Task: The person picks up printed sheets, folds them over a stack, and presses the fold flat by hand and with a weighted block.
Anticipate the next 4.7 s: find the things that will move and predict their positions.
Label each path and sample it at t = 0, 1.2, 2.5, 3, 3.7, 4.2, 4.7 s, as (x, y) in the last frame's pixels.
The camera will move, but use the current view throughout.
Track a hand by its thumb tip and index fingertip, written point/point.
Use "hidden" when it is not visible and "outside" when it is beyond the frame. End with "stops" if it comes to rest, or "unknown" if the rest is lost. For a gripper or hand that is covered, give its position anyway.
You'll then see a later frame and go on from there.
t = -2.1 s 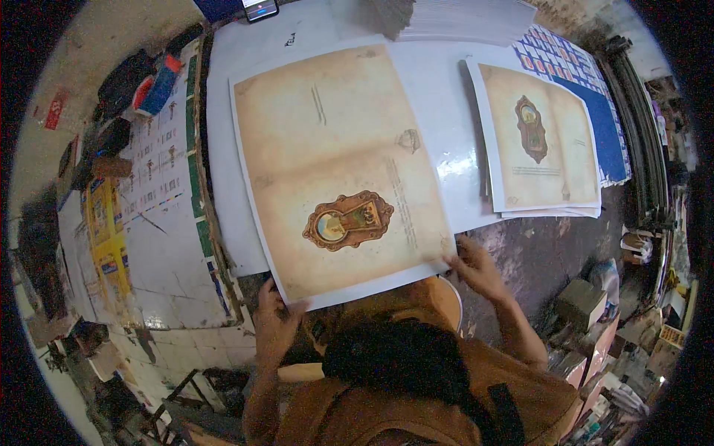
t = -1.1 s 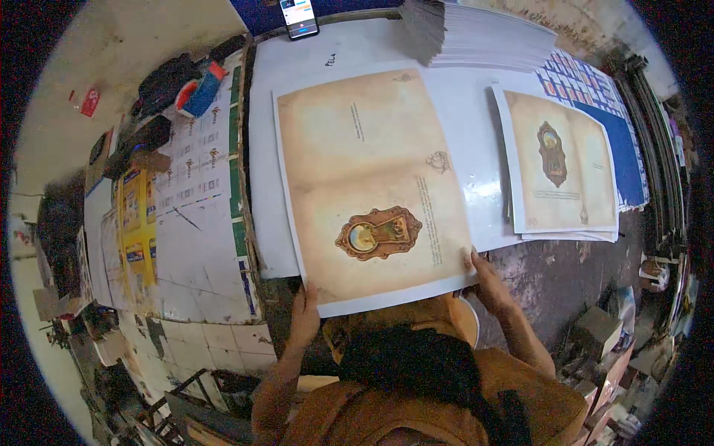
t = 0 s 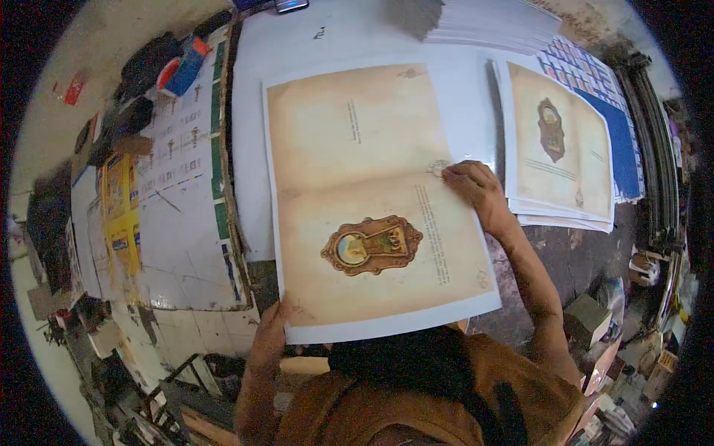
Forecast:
bundle of printed sheets with keyhole illustration: (366, 195) (360, 194) (366, 193) (356, 133) (350, 116) (348, 119) (343, 119)
left hand: (281, 300)/(285, 303) (269, 231)/(274, 191) (274, 217)/(272, 191) (278, 193)/(262, 201) (291, 165)/(259, 190) (293, 161)/(261, 188) (283, 113)/(249, 104)
right hand: (457, 191)/(447, 173) (457, 183)/(451, 166) (454, 179)/(450, 163) (443, 166)/(453, 142) (423, 141)/(456, 85) (307, 136)/(323, 88) (312, 127)/(321, 89)

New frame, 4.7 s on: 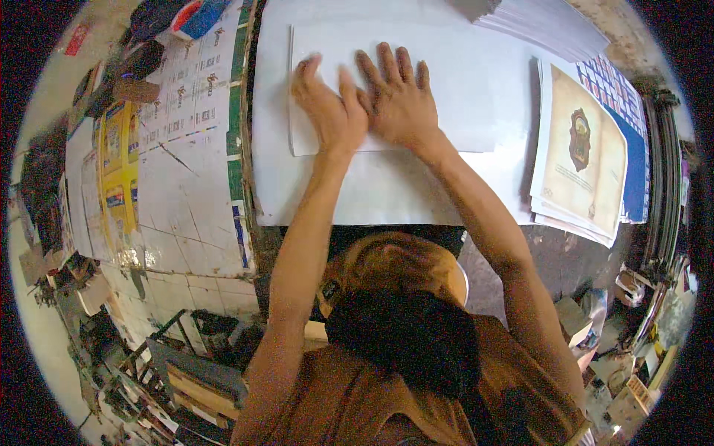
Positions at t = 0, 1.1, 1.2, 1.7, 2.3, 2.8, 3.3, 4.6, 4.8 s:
bundle of printed sheets with keyhole illustration: (393, 87) (397, 79) (400, 81) (404, 76) (388, 94) (383, 85) (421, 79) (422, 84) (409, 85)
left hand: (332, 68)/(294, 52) (370, 63)/(341, 39) (372, 64)/(337, 40) (371, 61)/(336, 37) (341, 70)/(312, 49) (323, 77)/(297, 60) (327, 74)/(293, 52) (393, 80)/(362, 52) (325, 62)/(301, 42)
right hand: (355, 89)/(370, 51) (483, 73)/(485, 20) (444, 73)/(462, 27) (475, 125)/(463, 50) (377, 99)/(388, 63) (401, 106)/(432, 67) (398, 107)/(427, 67) (437, 88)/(459, 57) (392, 84)/(410, 53)

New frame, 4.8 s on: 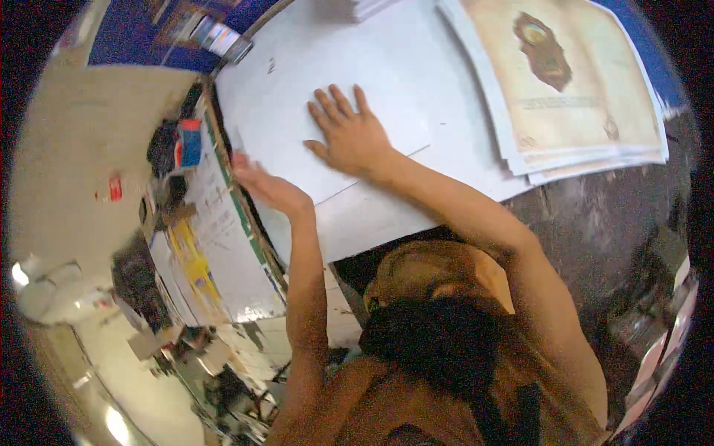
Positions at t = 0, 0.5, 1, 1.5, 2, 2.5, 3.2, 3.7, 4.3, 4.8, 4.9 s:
bundle of printed sheets with keyhole illustration: (324, 128) (317, 131) (298, 135) (315, 128) (313, 131) (298, 138) (298, 140) (314, 122) (294, 212) (423, 179) (409, 170)
left hand: (238, 173)/(230, 158) (241, 182)/(219, 169) (238, 187)/(221, 181) (307, 127)/(272, 119) (314, 124)/(282, 115) (332, 125)/(311, 110) (258, 168)/(230, 179) (258, 142)/(267, 143) (252, 279)/(287, 238) (318, 117)/(291, 115) (292, 113)/(269, 114)
right hand: (313, 137)/(312, 99) (314, 140)/(315, 98) (307, 139)/(307, 99) (310, 101)/(297, 62) (381, 132)/(365, 36) (351, 114)/(354, 63) (346, 122)/(338, 86) (384, 177)/(381, 163) (462, 210)/(434, 188) (552, 224)/(569, 192) (548, 237)/(572, 196)

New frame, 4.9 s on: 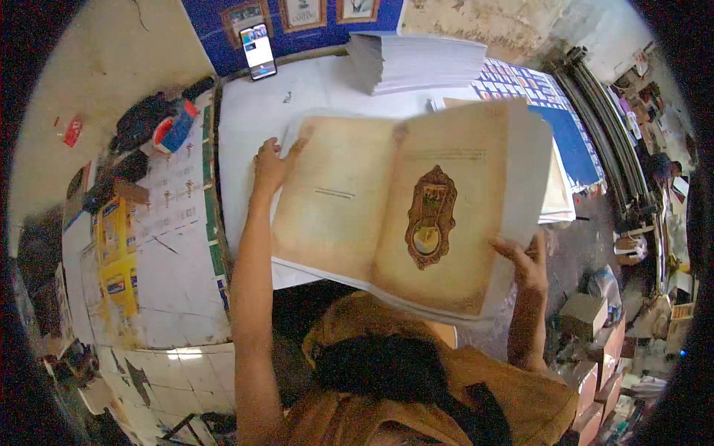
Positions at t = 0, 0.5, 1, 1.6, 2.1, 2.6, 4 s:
bundle of printed sheets with keyhole illustration: (393, 210) (349, 149) (345, 155) (353, 207) (437, 187) stops
folded printed sheet with white back: hidden hidden hidden hidden (349, 228) (284, 185) (318, 170)
left hand: (303, 145)/(274, 140) (190, 215)/(176, 208) (230, 242)/(220, 239) (240, 216)/(226, 210) (240, 210)/(249, 213) (240, 228)/(240, 213) (232, 199)/(241, 201)
right hand: (499, 241)/(509, 220) (480, 192)/(484, 183) (446, 203)/(462, 191) (455, 175)/(461, 153) (433, 200)/(417, 178) (339, 260)/(327, 217) (402, 192)/(393, 182)

